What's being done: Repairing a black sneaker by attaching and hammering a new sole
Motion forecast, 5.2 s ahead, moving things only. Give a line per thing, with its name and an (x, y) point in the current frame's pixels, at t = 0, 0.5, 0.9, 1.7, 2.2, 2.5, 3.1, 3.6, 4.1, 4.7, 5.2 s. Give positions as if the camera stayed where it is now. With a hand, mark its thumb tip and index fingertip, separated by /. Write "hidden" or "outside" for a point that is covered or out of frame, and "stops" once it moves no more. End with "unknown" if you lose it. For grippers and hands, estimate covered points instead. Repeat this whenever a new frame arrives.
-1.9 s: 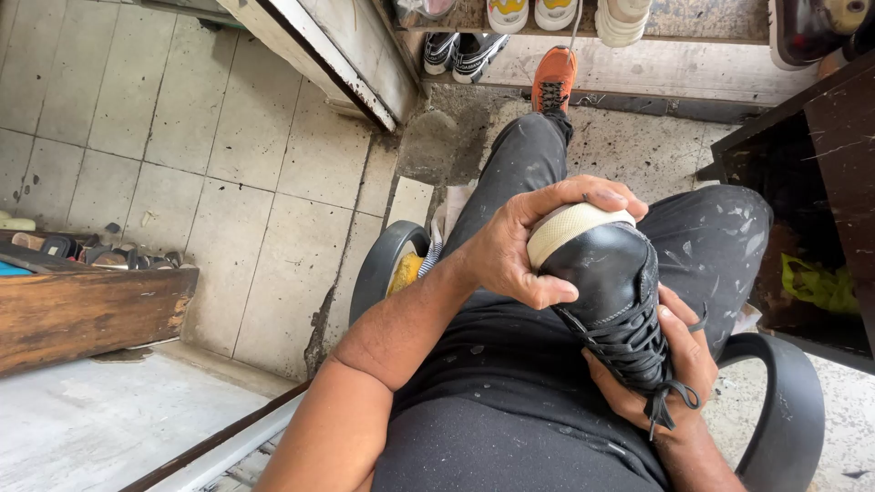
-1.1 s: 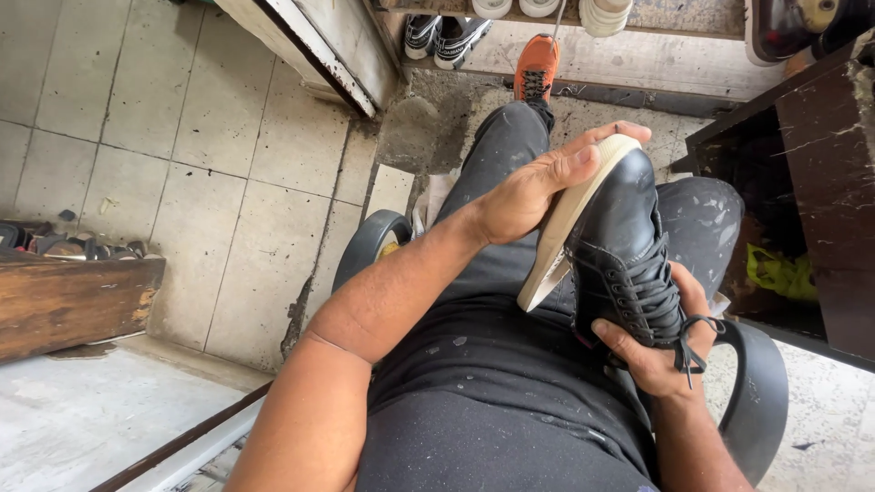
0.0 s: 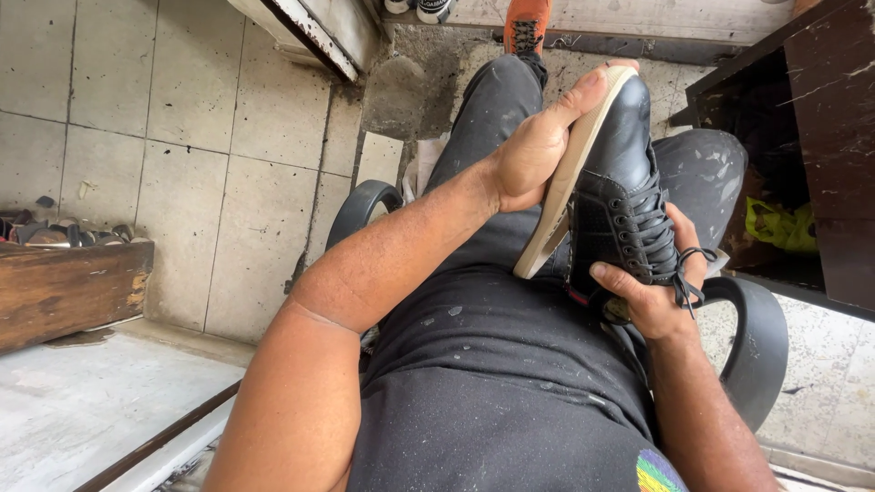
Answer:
black sneaker with cream sole: (610, 195) (607, 194) (618, 193) (561, 151) (574, 158) (568, 149) (569, 155) (573, 157) stops
left hand: (596, 74)/(642, 71) (594, 74)/(640, 72) (593, 82)/(652, 65) (545, 124)/(529, 78) (533, 121)/(512, 76) (538, 113)/(513, 67) (546, 116)/(541, 77) (547, 120)/(543, 82) (550, 119)/(546, 82) (548, 120)/(545, 87) (547, 116)/(542, 88)
right hand: (598, 267)/(657, 204) (595, 268)/(660, 209) (596, 273)/(662, 215) (577, 252)/(588, 179) (596, 131)/(612, 64) (581, 95)/(613, 30) (593, 106)/(578, 104) (595, 113)/(572, 98) (601, 126)/(575, 107) (611, 138)/(576, 112) (585, 141)/(570, 108)

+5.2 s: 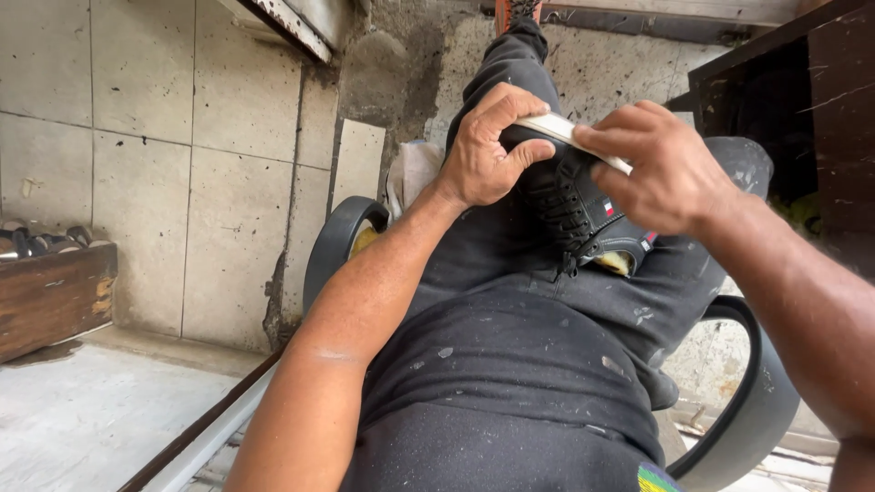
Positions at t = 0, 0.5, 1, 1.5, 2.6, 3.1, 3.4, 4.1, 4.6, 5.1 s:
black sneaker with cream sole: (577, 195) (582, 198) (576, 194) (630, 181) (713, 193) (684, 190) (672, 183) (666, 185) stops
left hand: (553, 146)/(547, 112) (546, 148)/(538, 116) (550, 161)/(538, 110) (634, 151)/(627, 88) (779, 154)/(776, 97) (788, 134)/(755, 68) (641, 189)/(690, 107) (645, 183)/(661, 134) (654, 161)/(654, 142) (657, 166)/(651, 147)
right hand: (594, 170)/(576, 131) (554, 137)/(579, 140) (545, 132)/(556, 113) (631, 97)/(650, 104) (761, 87)/(790, 95) (632, 227)/(755, 164) (634, 220)/(733, 159) (629, 222)/(725, 161) (626, 219)/(725, 157) (618, 227)/(726, 165)

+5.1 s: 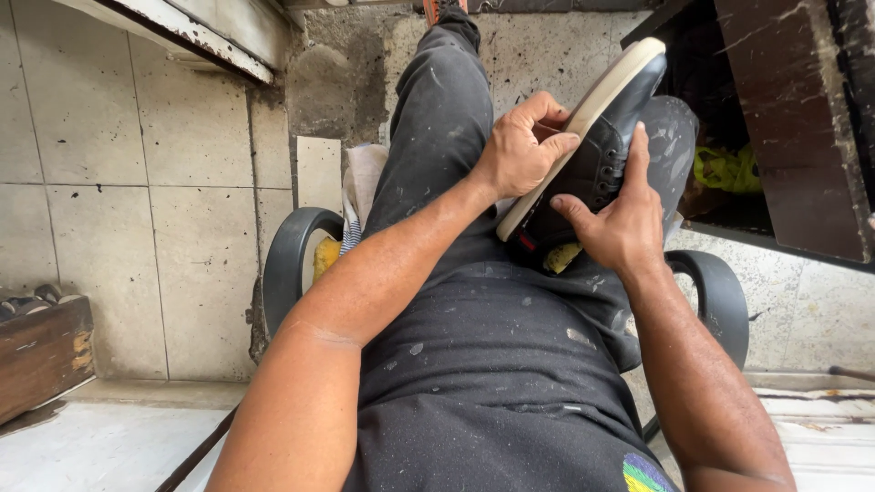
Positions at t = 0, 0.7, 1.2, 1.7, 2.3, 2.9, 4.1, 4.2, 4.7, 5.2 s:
black sneaker with cream sole: (591, 154) (578, 156) (556, 169) (555, 182) (561, 199) (463, 226) (470, 218) (471, 218) (479, 220) (476, 224)
left hand: (581, 137)/(572, 119) (572, 138)/(560, 105) (570, 145)/(576, 73) (566, 158)/(572, 84) (592, 176)/(600, 107) (404, 240)/(421, 173) (452, 230)/(459, 177) (451, 232)/(452, 182) (468, 214)/(468, 176) (476, 214)/(467, 185)
right hand: (553, 202)/(642, 126) (541, 209)/(626, 131) (546, 228)/(581, 188) (587, 117)/(582, 107) (574, 118)/(622, 138) (514, 223)/(485, 188) (483, 179)/(503, 166) (483, 172)/(505, 156) (491, 170)/(520, 168) (508, 223)/(496, 204)

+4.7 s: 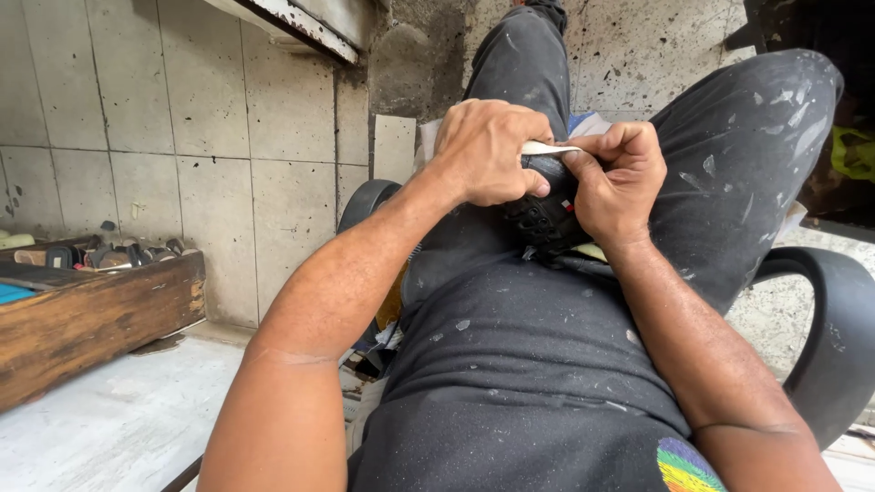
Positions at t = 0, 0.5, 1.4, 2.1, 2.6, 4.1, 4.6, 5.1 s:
black sneaker with cream sole: (552, 200) (549, 203) (568, 213) (560, 201) (563, 206) (560, 195) (628, 203) (625, 169)
left hand: (541, 192)/(544, 152) (550, 193)/(542, 161) (545, 199)/(533, 161) (525, 183)/(523, 142) (532, 182)/(523, 150) (511, 311)/(501, 258) (659, 191)/(705, 105) (640, 154)/(655, 115)
right hand: (570, 146)/(604, 144) (584, 203)/(573, 182) (548, 172)/(561, 149) (539, 160)/(545, 138) (526, 146)/(549, 154) (584, 181)/(675, 103) (589, 247)/(644, 194) (639, 204)/(656, 208)

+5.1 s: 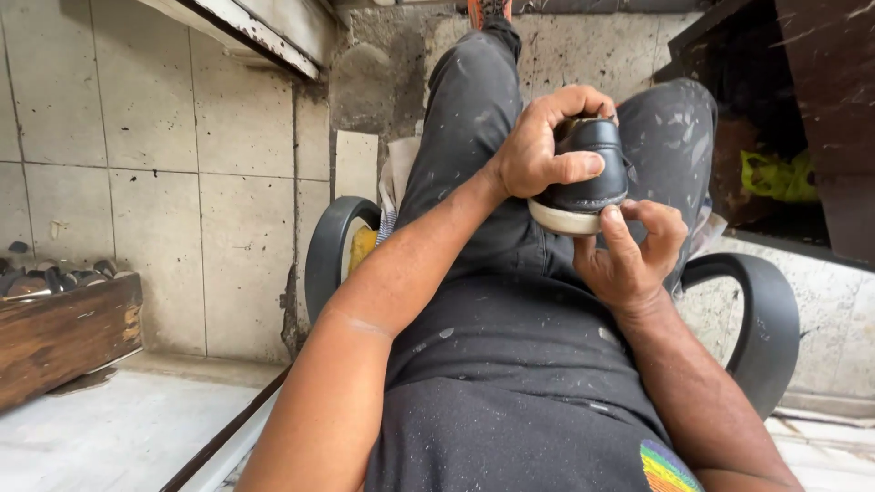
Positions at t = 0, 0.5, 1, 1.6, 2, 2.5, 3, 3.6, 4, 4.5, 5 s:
black sneaker with cream sole: (582, 178) (568, 219) (552, 154) (577, 138) (571, 129) (611, 108) (604, 112) (666, 102) (697, 79) (710, 72) (730, 61)
left hand: (596, 164)/(607, 131) (620, 184)/(602, 177) (626, 97)/(615, 87) (643, 74)/(639, 65) (621, 55)/(609, 48) (622, 72)/(625, 51) (580, 184)/(579, 165) (633, 167)/(631, 164) (671, 138)/(669, 126) (680, 124)/(682, 123) (704, 94)/(706, 93)
right hand: (594, 210)/(610, 213) (579, 236)/(586, 243) (541, 230)/(540, 249) (572, 208)/(579, 225) (571, 200)/(578, 220) (598, 182)/(616, 186) (595, 178)/(627, 185) (652, 157)/(686, 164) (665, 142)/(708, 131) (688, 125)/(730, 125) (690, 115)/(734, 116)

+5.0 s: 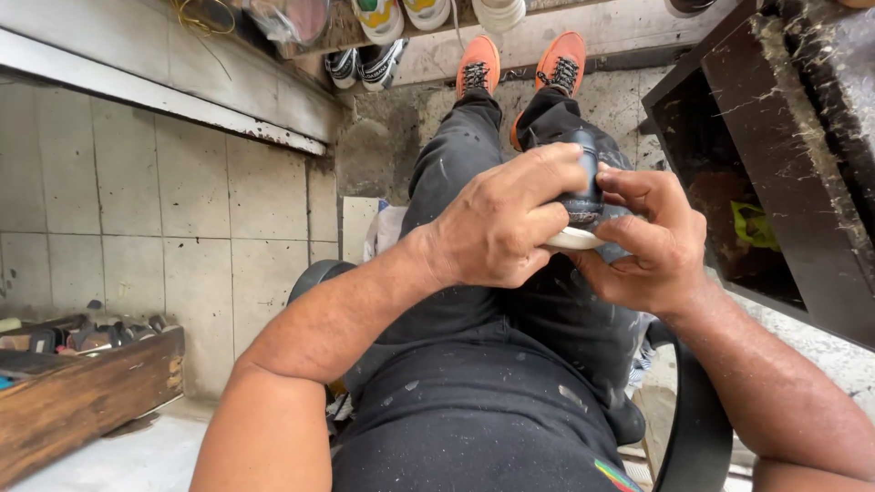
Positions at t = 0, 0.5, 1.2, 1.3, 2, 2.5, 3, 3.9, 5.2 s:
black sneaker with cream sole: (580, 194) (578, 195) (587, 196) (589, 194) (588, 202) (593, 196) (582, 182) (559, 173) (557, 301)
left hand: (554, 226)/(550, 228) (550, 224)/(550, 229) (573, 216)/(563, 226) (569, 216)/(569, 224) (564, 210)/(563, 209) (571, 206)/(573, 198) (594, 205)/(559, 183) (572, 197)/(596, 127) (583, 385)/(586, 367)
right hand: (563, 233)/(601, 234) (553, 235)/(591, 242) (581, 219)/(599, 237) (579, 219)/(599, 235) (568, 223)/(605, 231) (572, 224)/(609, 218) (568, 219)/(594, 201) (574, 200)/(608, 189) (577, 374)/(613, 357)

